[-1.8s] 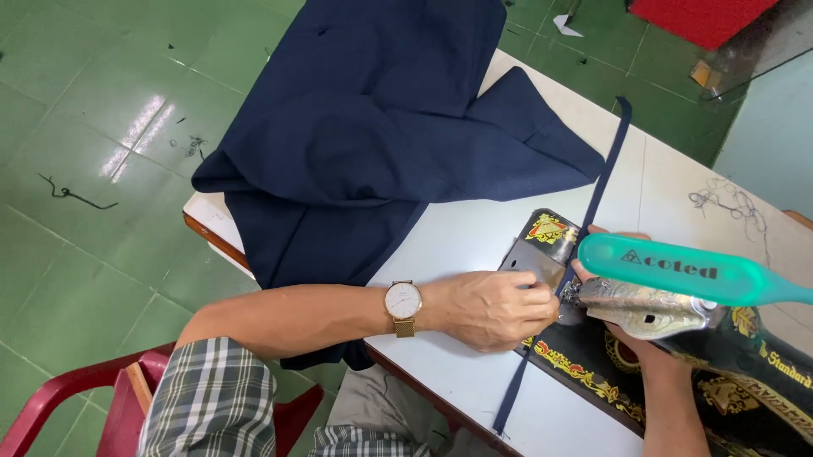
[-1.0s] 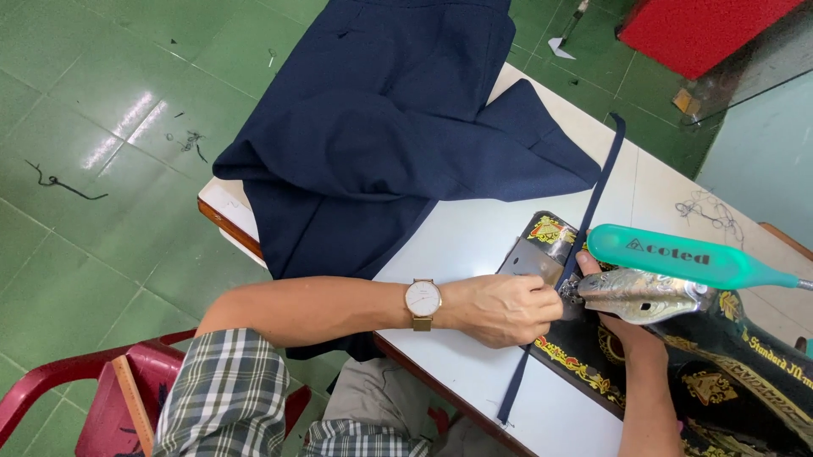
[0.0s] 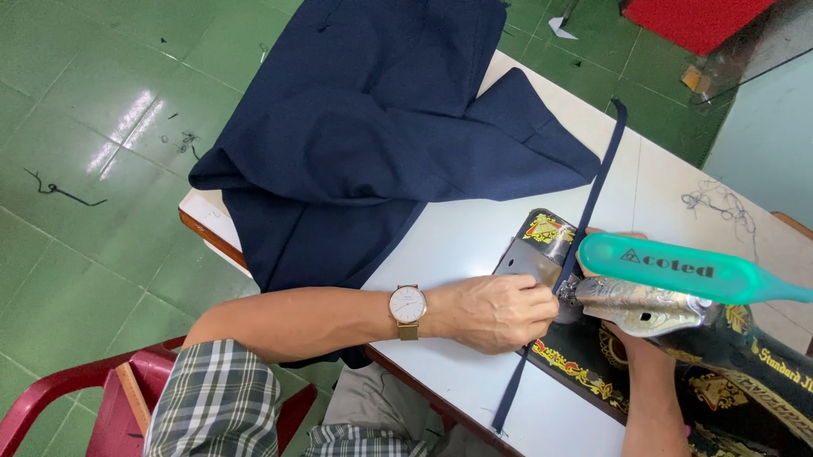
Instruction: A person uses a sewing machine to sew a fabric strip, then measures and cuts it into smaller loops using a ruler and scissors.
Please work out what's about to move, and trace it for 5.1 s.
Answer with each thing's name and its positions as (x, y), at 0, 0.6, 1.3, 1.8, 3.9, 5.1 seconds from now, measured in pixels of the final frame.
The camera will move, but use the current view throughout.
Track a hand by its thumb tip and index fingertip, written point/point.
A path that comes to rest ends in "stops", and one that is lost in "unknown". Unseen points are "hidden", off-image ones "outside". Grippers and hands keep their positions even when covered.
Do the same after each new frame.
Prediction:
right hand: (566, 259)/(598, 265) (576, 259)/(604, 260) (574, 263)/(597, 252) (586, 265)/(604, 248) (579, 271)/(583, 239) (571, 274)/(589, 235)

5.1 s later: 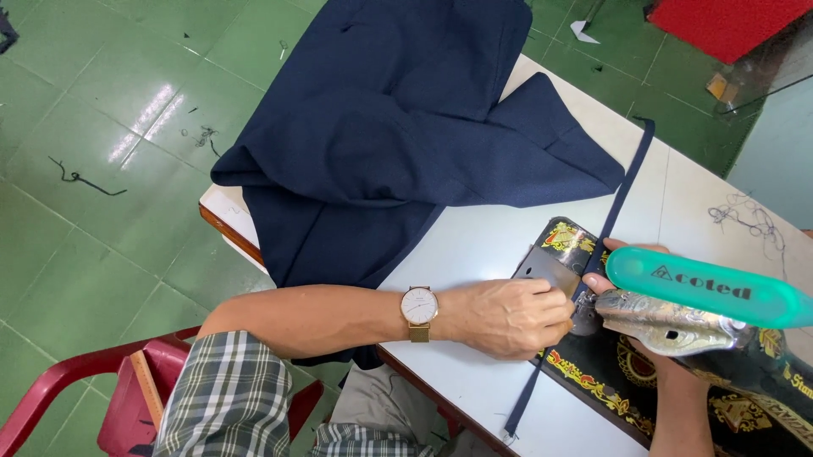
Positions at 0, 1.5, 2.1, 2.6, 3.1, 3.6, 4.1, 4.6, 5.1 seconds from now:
narrow navy fabric strip: (589, 270) (575, 284) (572, 298) (572, 299) (574, 302) (572, 303) (572, 301) (608, 228) (604, 227)
left hand: (560, 335)/(549, 323) (556, 329)/(560, 319) (539, 339)/(567, 323) (544, 340)/(569, 325) stops
right hand: (589, 283)/(610, 245) (612, 272)/(612, 244) (619, 255)/(619, 233) (622, 255)/(626, 235) (632, 253)/(638, 238) (638, 264)/(647, 253) (647, 275)/(657, 268) (651, 287)/(660, 283) (648, 298)/(653, 294)

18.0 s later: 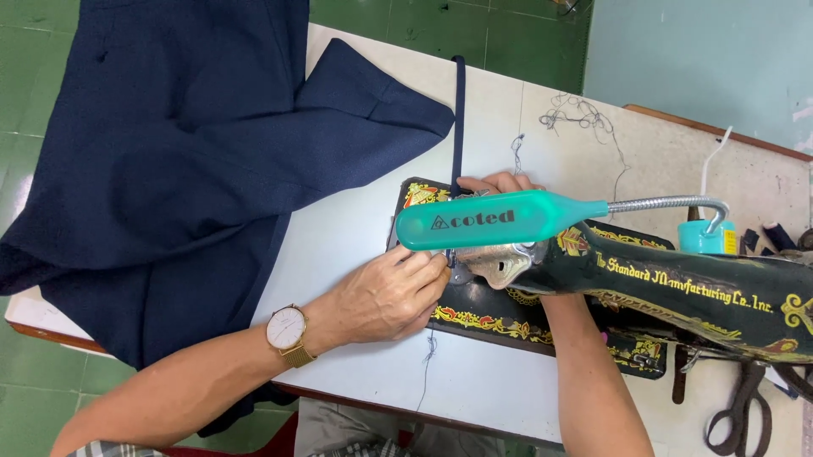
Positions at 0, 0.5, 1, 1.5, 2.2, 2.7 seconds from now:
narrow navy fabric strip: (457, 159) (457, 158) (456, 158) (454, 154) (459, 147) (475, 134)
left hand: (437, 301)/(450, 277) (433, 302)/(432, 290) (416, 251)/(396, 263) (408, 236)/(390, 248) (415, 237)/(391, 245) (456, 174)/(439, 181)

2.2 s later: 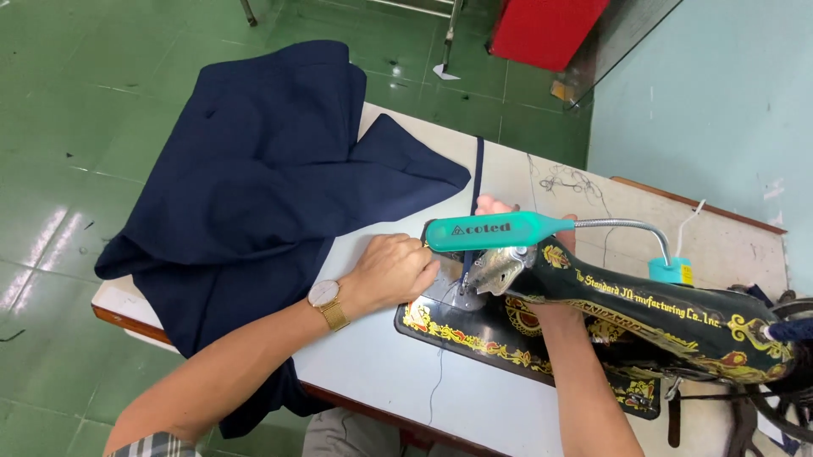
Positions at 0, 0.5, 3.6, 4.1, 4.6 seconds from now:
narrow navy fabric strip: (476, 197) (489, 187) (336, 352) (392, 317) (369, 404)
large dark tailor's scissors: (741, 404) (741, 404) (459, 440) (489, 455) outside
left hand: (437, 264)/(416, 271) (473, 218)/(459, 223) (354, 444)/(359, 446) (408, 267)/(374, 256) (387, 387)/(404, 405)
right hand: (501, 237)/(499, 254) (541, 274)/(533, 305) outside unknown

